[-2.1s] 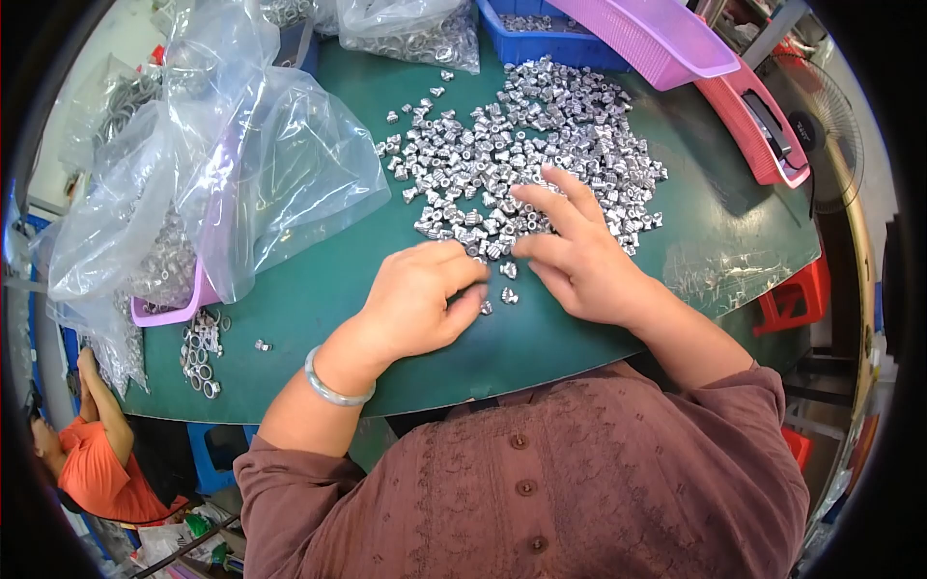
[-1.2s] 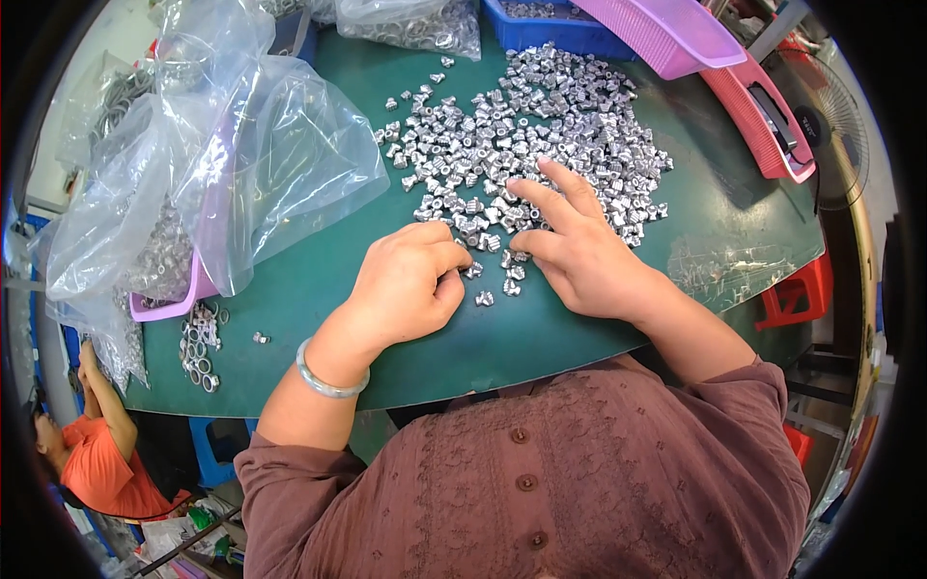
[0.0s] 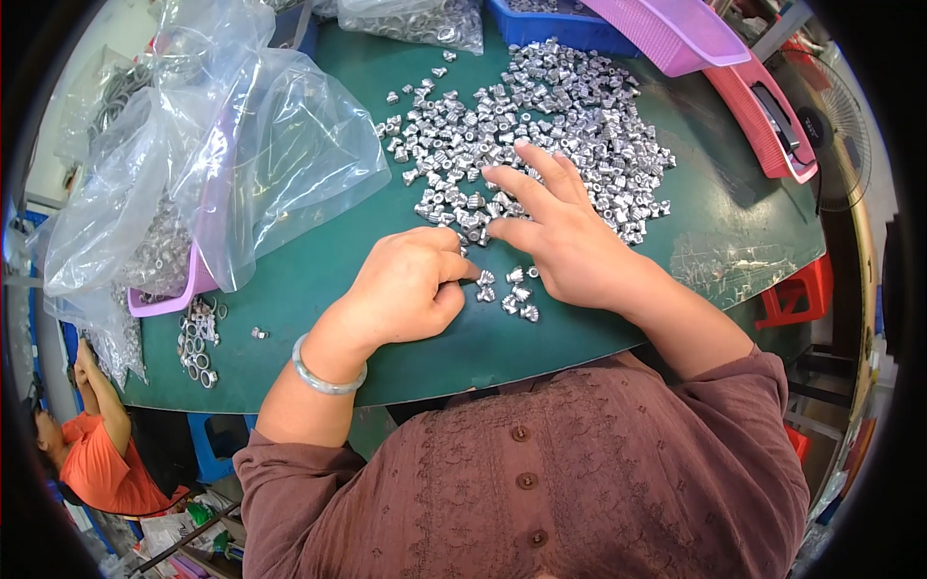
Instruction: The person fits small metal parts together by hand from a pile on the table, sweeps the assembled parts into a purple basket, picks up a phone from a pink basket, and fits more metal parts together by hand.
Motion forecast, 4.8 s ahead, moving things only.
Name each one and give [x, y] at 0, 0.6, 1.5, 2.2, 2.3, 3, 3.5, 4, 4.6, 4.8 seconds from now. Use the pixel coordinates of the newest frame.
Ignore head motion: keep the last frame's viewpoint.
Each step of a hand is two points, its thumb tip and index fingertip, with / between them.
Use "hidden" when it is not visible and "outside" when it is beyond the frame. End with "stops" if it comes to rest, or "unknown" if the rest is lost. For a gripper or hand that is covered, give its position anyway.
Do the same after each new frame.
left hand: [440, 281]/[469, 275] [429, 252]/[451, 243] [425, 251]/[463, 235] [409, 246]/[427, 245] [403, 238]/[421, 231] [453, 251]/[443, 239] stops
right hand: [534, 246]/[503, 240] [526, 237]/[505, 235] [531, 249]/[512, 251] [491, 242]/[488, 234] [484, 248]/[466, 243] [484, 272]/[474, 261] [496, 274]/[472, 270] stops

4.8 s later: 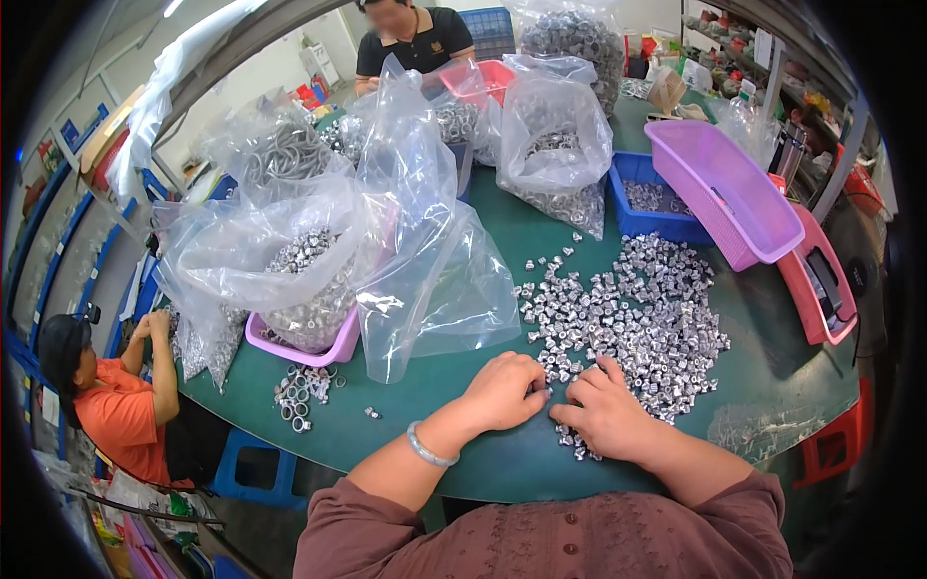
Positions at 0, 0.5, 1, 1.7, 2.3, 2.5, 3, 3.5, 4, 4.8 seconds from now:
left hand: [545, 394]/[535, 390] [540, 398]/[526, 391] [525, 412]/[524, 393] [524, 419]/[522, 388] [523, 401]/[527, 387] [520, 406]/[527, 395] [536, 386]/[534, 376] [531, 398]/[543, 393] [527, 375]/[540, 368] [517, 374]/[533, 371]
right hand: [574, 420]/[554, 416] [568, 425]/[563, 420] [569, 413]/[572, 403] [575, 424]/[579, 418] [570, 391]/[570, 380] [570, 402]/[566, 391] [586, 389]/[575, 383] [604, 380]/[586, 377] [584, 384]/[578, 380] [590, 369]/[570, 357]

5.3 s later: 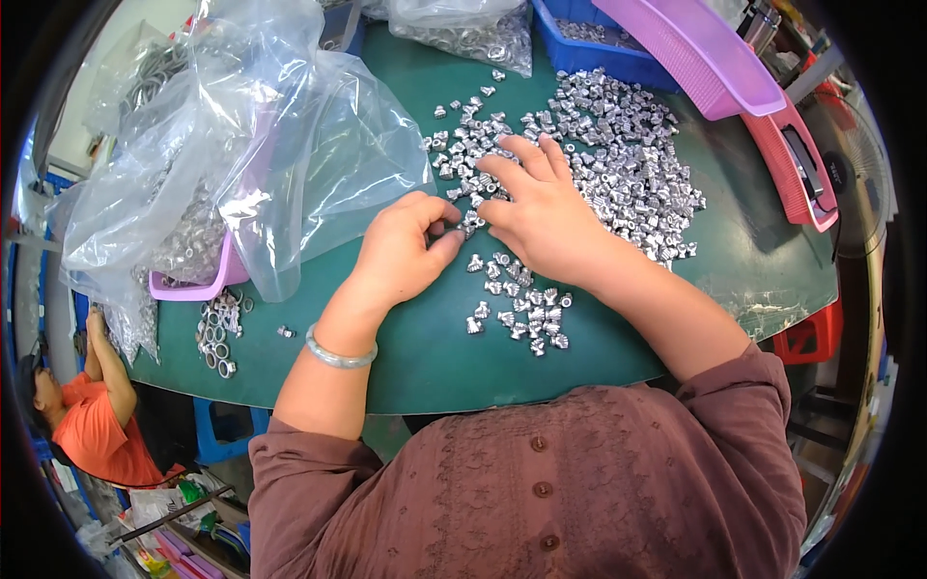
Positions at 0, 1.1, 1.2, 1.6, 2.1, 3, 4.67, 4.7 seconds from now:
left hand: [452, 234]/[451, 217] [462, 238]/[469, 223] [468, 248]/[475, 240] [457, 230]/[474, 198] [459, 226]/[472, 198] [461, 257]/[500, 258] [492, 250]/[536, 238] [493, 249]/[535, 238]
right hand: [500, 223]/[496, 216] [520, 221]/[504, 216] [524, 231]/[503, 232] [534, 206]/[512, 204] [513, 224]/[514, 212] [582, 239]/[565, 231] [573, 263]/[570, 257] [573, 262]/[570, 256]

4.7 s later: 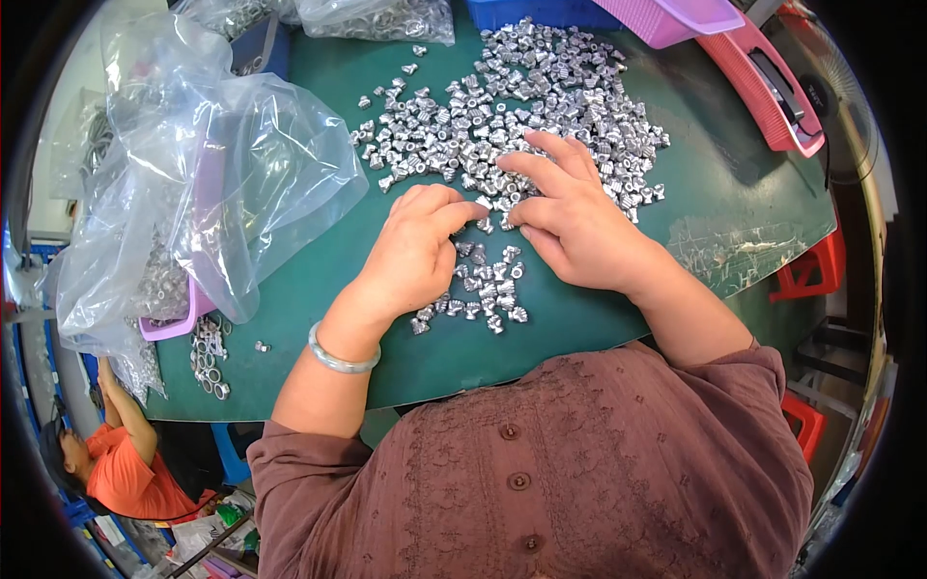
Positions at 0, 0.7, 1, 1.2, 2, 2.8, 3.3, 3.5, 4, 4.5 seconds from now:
small silver metal part: [485, 224] [485, 224] [482, 223] [480, 219] [468, 215] [461, 210] [463, 206] [469, 203] [471, 195] [475, 197]
left hand: [439, 231]/[481, 211] [462, 232]/[477, 215] [461, 231]/[473, 210] [466, 236]/[473, 210] [462, 230]/[458, 203] [451, 221]/[459, 187] [452, 215]/[458, 179] [453, 208]/[460, 181] [460, 210]/[473, 195] [466, 210]/[479, 203]
right hand: [526, 229]/[522, 224] [495, 229]/[501, 217] [502, 219]/[494, 212] [500, 218]/[492, 211] [488, 221]/[485, 207] [479, 222]/[486, 208] [479, 218]/[480, 202] [481, 216]/[484, 201] stops

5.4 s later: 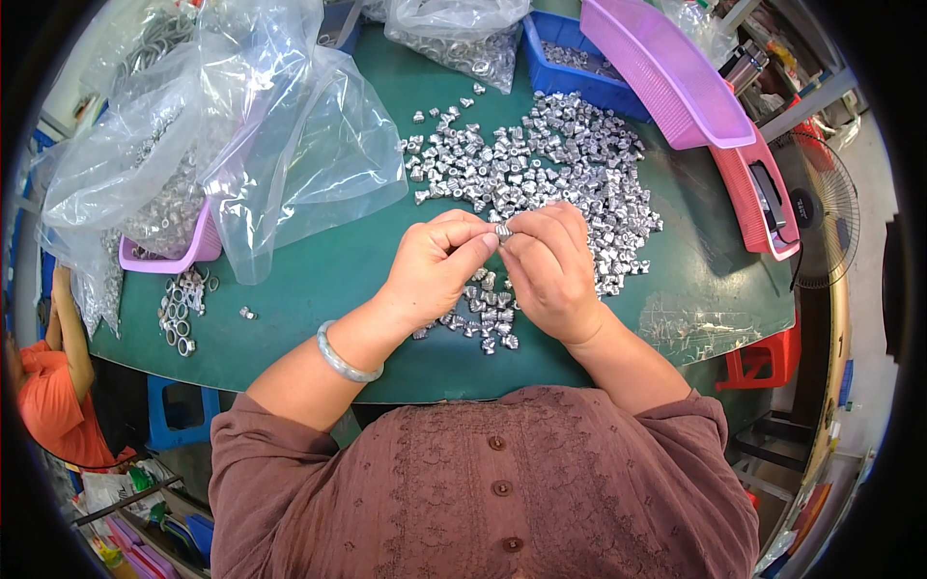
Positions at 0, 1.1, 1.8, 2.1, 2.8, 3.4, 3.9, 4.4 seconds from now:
right hand: [510, 254]/[510, 242] [501, 252]/[515, 249] [550, 228]/[557, 207] [566, 283]/[560, 271] [551, 300]/[550, 279] [550, 282]/[543, 268] [538, 289]/[544, 277] [542, 284]/[544, 274]

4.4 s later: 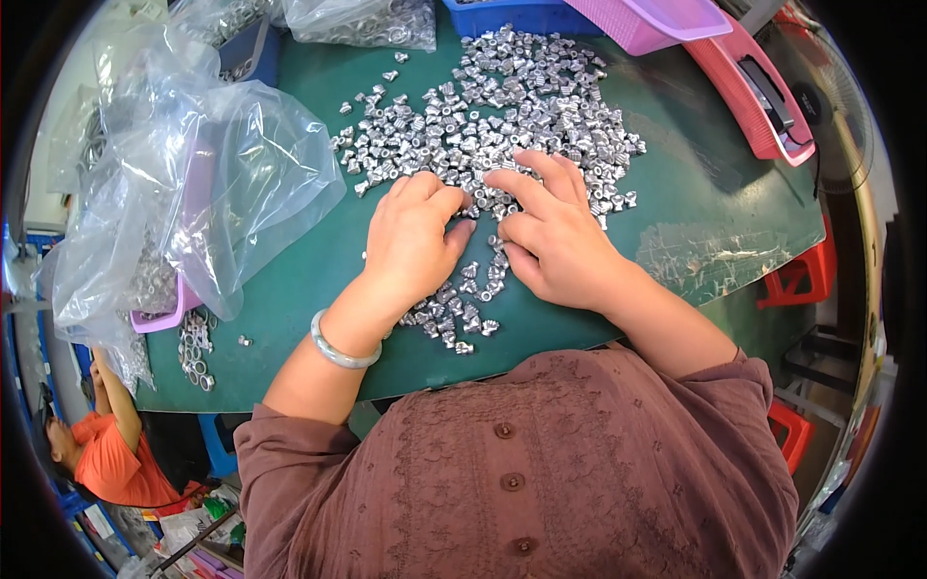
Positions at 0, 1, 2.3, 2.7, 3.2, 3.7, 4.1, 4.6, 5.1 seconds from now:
left hand: [468, 227]/[465, 208] [466, 209]/[466, 203] [439, 229]/[443, 210] [446, 228]/[436, 214] [449, 217]/[443, 206] [457, 224]/[451, 199] [462, 223]/[456, 209] [466, 218]/[456, 200] [457, 204]/[457, 189]
right hand: [512, 244]/[512, 233] [515, 239]/[510, 228] [504, 247]/[499, 237] [482, 199]/[484, 184] [484, 210]/[486, 198] [481, 216]/[481, 201] [479, 214]/[471, 200] [483, 214]/[476, 196] [482, 198]/[477, 179]

